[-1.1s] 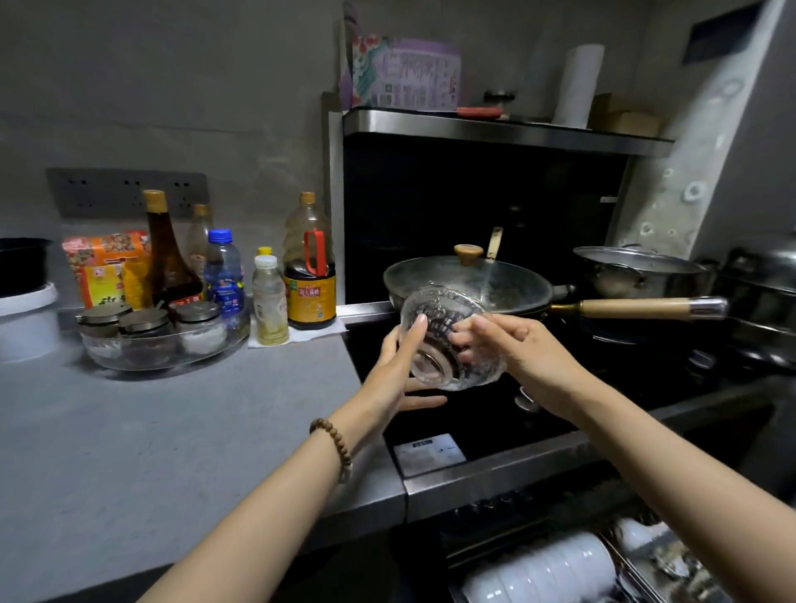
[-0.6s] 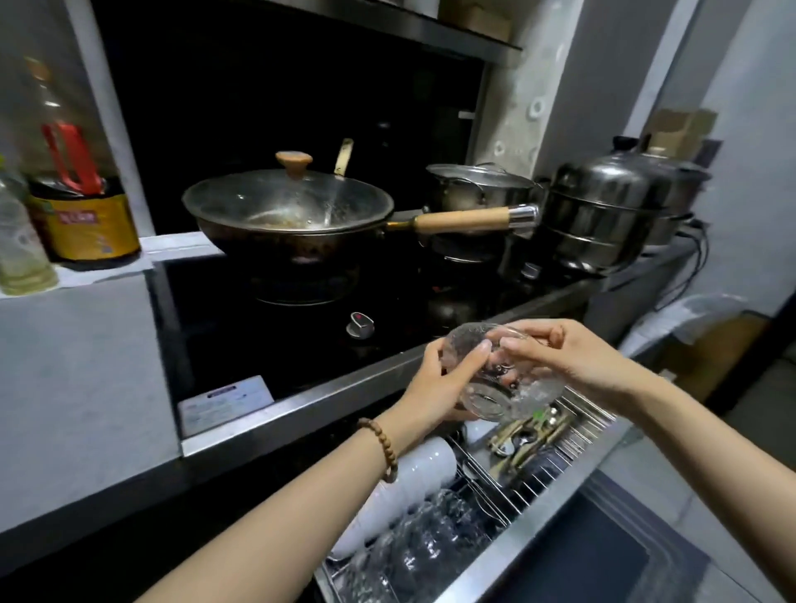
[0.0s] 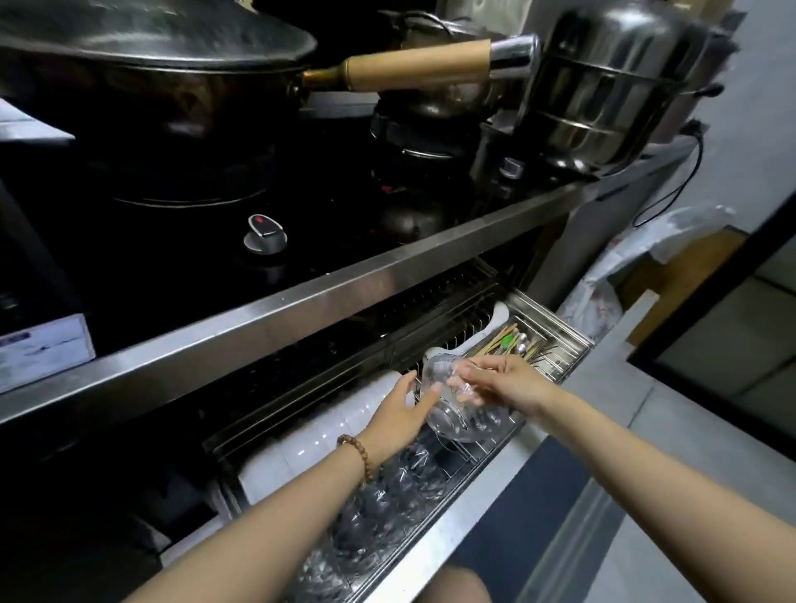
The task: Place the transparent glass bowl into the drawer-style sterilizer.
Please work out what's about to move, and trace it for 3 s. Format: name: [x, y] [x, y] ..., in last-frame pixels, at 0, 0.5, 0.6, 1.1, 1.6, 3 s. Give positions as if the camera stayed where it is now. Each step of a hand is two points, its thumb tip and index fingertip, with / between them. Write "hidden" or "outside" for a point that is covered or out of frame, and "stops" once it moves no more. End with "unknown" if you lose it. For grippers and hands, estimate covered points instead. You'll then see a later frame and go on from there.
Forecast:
transparent glass bowl: [458, 398] [446, 429] [445, 430] [441, 442] [436, 455] hidden
sterilizer drawer with wire dish rack: [417, 448] [417, 448] [417, 448] [417, 448] [423, 453] [379, 394]
left hand: [444, 385]/[425, 370] [423, 459]/[395, 402] [424, 459]/[395, 402] [423, 459]/[395, 403] [415, 447]/[395, 377] [330, 379]/[308, 269]
right hand: [456, 370]/[451, 378] [436, 401]/[441, 413] [434, 407]/[437, 415] [431, 428]/[426, 427] [470, 429]/[485, 397] [378, 362]/[387, 312]

